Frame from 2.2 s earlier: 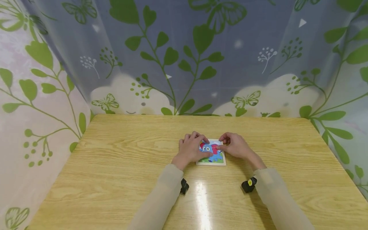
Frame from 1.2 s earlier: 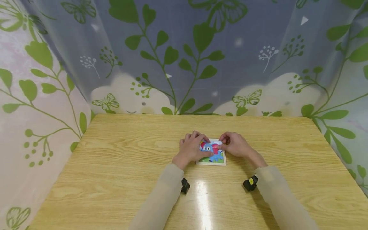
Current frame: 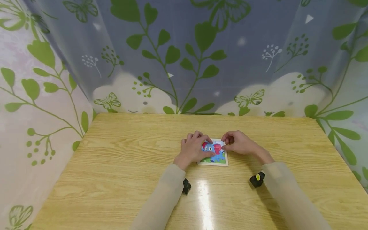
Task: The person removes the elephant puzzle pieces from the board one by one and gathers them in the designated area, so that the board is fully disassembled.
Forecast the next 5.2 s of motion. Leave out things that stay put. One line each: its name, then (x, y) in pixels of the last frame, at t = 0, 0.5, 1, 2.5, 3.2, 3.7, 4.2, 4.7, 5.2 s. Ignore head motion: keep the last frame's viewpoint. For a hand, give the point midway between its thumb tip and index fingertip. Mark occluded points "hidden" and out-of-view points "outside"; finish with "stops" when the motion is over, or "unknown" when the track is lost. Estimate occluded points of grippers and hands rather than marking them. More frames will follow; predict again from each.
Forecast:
white and red corner puzzle piece: (219, 144) (220, 144) (220, 143) (240, 139) (243, 135) stops
right hand: (220, 144) (221, 143) (222, 142) (240, 136) (244, 131) (244, 131) (244, 132) (239, 140) (232, 147)

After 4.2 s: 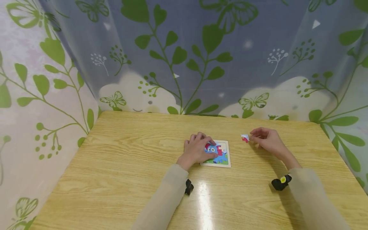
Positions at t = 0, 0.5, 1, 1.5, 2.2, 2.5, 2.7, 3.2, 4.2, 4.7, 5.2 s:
right hand: (247, 135) (243, 142) (235, 149) (228, 151) (223, 152) (223, 153) (223, 152) (223, 151) stops

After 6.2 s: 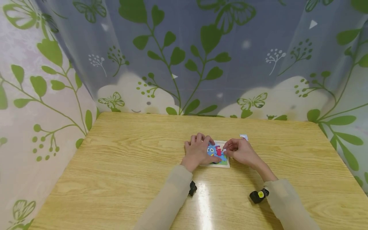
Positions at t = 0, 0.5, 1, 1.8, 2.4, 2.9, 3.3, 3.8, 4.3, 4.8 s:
red and blue edge puzzle piece: (221, 152) (222, 152) (227, 150) (241, 149) (250, 144) (256, 139) stops
right hand: (222, 149) (223, 149) (228, 147) (242, 145) (251, 140) (256, 136) (257, 136) (256, 135) (257, 135) (254, 137)

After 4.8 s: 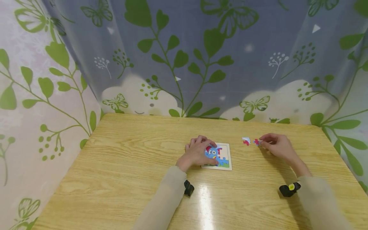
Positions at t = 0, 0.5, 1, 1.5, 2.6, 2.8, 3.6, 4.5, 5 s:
right hand: (257, 140) (251, 143) (243, 148) (236, 152) (224, 159) stops

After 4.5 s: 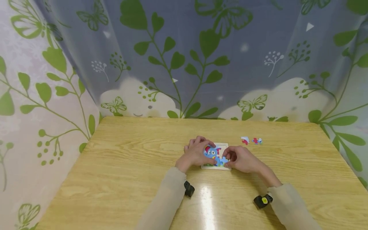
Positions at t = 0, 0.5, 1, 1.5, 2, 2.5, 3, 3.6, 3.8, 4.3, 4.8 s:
blue and green corner puzzle piece: (224, 162) (224, 162) (224, 162) (226, 161) (232, 160) (242, 159) (253, 156) (265, 152) (267, 151) (271, 147) (272, 143)
right hand: (222, 159) (223, 159) (223, 157) (225, 156) (231, 154) (240, 153) (251, 151) (263, 147) (266, 145) (268, 141) (267, 138)

